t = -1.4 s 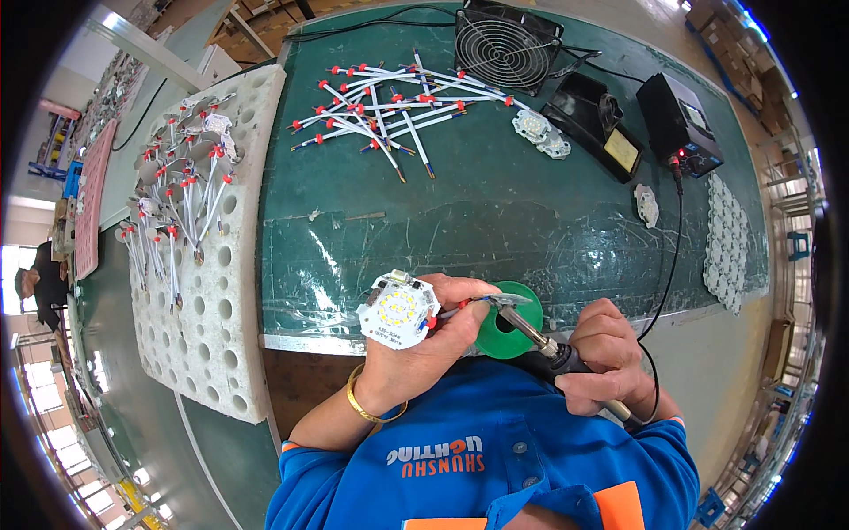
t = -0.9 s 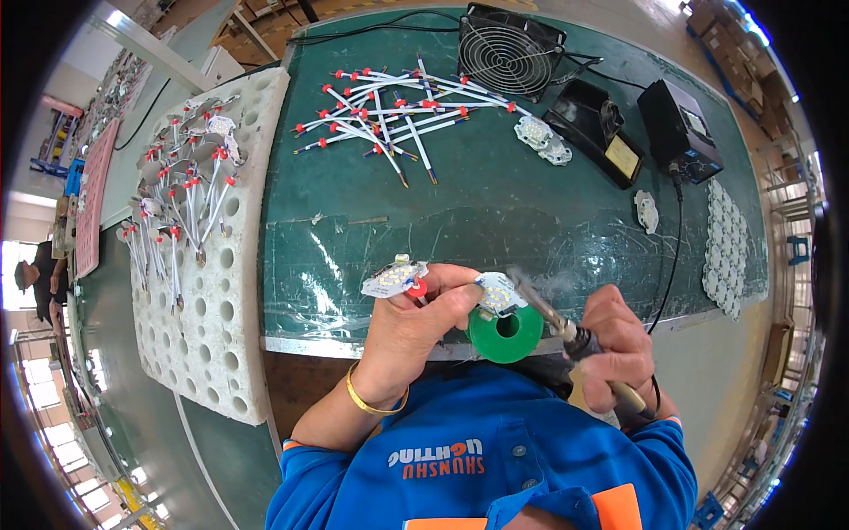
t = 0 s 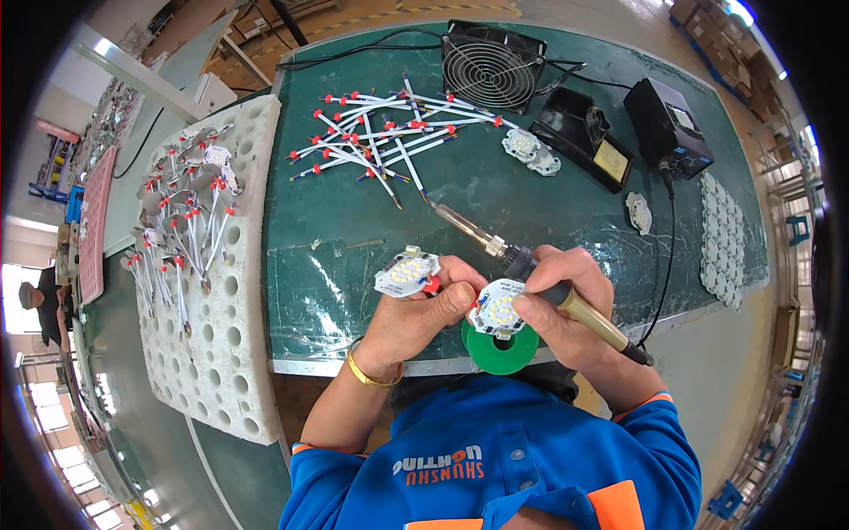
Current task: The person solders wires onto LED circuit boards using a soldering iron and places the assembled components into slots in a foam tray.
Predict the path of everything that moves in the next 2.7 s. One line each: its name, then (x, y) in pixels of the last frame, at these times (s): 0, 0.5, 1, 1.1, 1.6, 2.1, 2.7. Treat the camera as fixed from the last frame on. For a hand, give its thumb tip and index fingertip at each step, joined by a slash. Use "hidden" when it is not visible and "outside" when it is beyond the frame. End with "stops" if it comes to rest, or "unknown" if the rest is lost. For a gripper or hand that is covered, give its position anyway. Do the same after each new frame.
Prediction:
soldering iron: (528, 266) (622, 223) (650, 219) (657, 222) (623, 244) (581, 225) (580, 204)
bunch of wired LED boards: (409, 274) (394, 244) (316, 182) (312, 162) (323, 130) (322, 158) (429, 193)
white LED circuit board: (638, 212) (638, 212) (638, 212) (640, 216) (611, 259) (557, 248) (515, 243)
white wire with red grommet: hidden hidden hidden hidden (369, 191) (382, 227) (471, 265)
left hand: (469, 287)/(481, 285) (335, 261)/(406, 278) (368, 189)/(375, 182) (361, 168)/(367, 163) (363, 151)/(340, 146) (379, 181)/(374, 163) (485, 241)/(479, 213)
right hand: (516, 307)/(529, 286) (603, 248)/(607, 247) (643, 242)/(644, 223) (648, 244)/(650, 227) (614, 270)/(615, 260) (560, 249)/(567, 253) (552, 239)/(556, 233)

